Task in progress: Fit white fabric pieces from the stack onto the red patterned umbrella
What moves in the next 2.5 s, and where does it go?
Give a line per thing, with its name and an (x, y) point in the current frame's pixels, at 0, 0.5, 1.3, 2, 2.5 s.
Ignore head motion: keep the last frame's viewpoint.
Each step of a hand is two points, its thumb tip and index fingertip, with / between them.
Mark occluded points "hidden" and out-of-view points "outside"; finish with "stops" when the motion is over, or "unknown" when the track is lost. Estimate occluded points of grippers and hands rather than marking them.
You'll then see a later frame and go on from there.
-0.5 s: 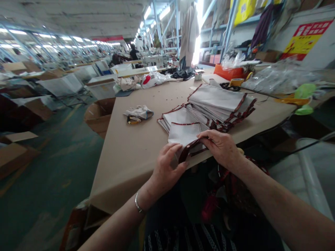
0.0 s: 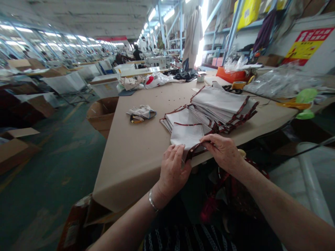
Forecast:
left hand: (186, 161)/(186, 145) (187, 161)/(188, 145) (188, 167)/(186, 152) (186, 164)/(191, 152) (178, 162)/(184, 157)
right hand: (204, 142)/(200, 144) (202, 149)/(199, 151) (205, 150)/(202, 153) (203, 151)/(201, 153) (208, 165)/(205, 165)

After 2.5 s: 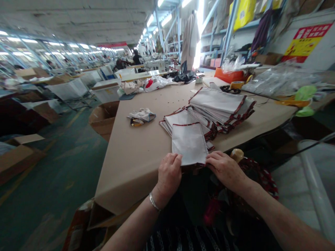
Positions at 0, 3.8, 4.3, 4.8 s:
red patterned fabric sleeve with white lining: (189, 144) (222, 162) (285, 107) (247, 185)
red patterned fabric sleeve with white lining: (177, 120) (177, 120) (177, 120) (184, 127)
left hand: (177, 163)/(183, 158) (216, 156)/(217, 156) (207, 116)/(210, 114) (189, 145)/(188, 148)
right hand: (207, 166)/(204, 165) (236, 163)/(230, 161) (280, 125)/(270, 122) (256, 174)/(259, 173)

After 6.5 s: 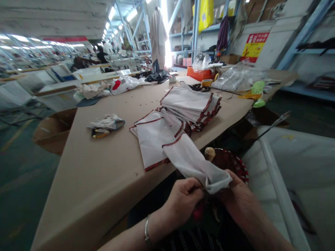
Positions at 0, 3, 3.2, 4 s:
red patterned fabric sleeve with white lining: (195, 164) hidden (246, 168) (227, 168)
red patterned fabric sleeve with white lining: (153, 142) (158, 142) (157, 141) (166, 141)
left hand: (203, 190)/(200, 193) (151, 170)/(154, 165) (150, 168)/(154, 166) (151, 165)/(152, 164)

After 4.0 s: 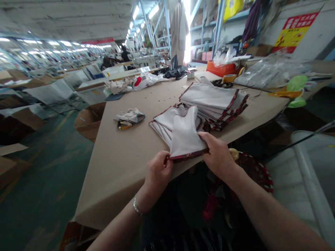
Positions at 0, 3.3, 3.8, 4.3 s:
red patterned fabric sleeve with white lining: (186, 137) (226, 148) (298, 121) (248, 183)
red patterned fabric sleeve with white lining: (167, 122) (167, 122) (167, 122) (181, 121)
left hand: (170, 159)/(171, 158) (223, 160)/(226, 155) (196, 126)/(195, 124) (188, 134)/(187, 137)
right hand: (207, 148)/(197, 138) (240, 163)/(231, 154) (288, 132)/(279, 132) (259, 167)/(257, 165)

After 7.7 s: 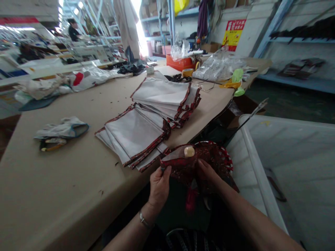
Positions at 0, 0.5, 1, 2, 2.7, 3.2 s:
red patterned fabric sleeve with white lining: (181, 163) hidden hidden (211, 171) stops
red patterned fabric sleeve with white lining: (134, 132) (134, 132) (136, 134) (124, 137) (153, 164) (170, 169)
left hand: (172, 165)/(175, 166) (131, 146)/(134, 140) (135, 159)/(138, 161) (117, 161)/(121, 159) (142, 204)/(150, 200) (169, 193)/(167, 192)

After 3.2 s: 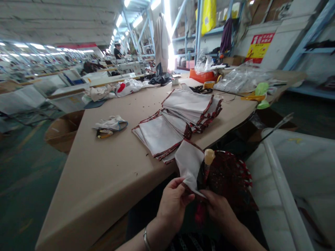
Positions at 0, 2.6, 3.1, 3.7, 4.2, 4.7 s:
red patterned fabric sleeve with white lining: (190, 166) (200, 167) (229, 126) (229, 182) (224, 172) (224, 172)
red patterned fabric sleeve with white lining: (160, 134) (160, 134) (160, 134) (161, 135) (158, 135) (166, 132)
left hand: (190, 183)/(187, 183) (196, 167)/(196, 164) (195, 146)/(193, 137) (155, 157)/(160, 155) (152, 153)/(155, 156) (153, 144)/(153, 143)
right hand: (207, 202)/(198, 196) (211, 177)/(208, 176) (234, 136)/(227, 139) (230, 161)/(233, 156) (175, 141)/(172, 141) (183, 138)/(173, 125)

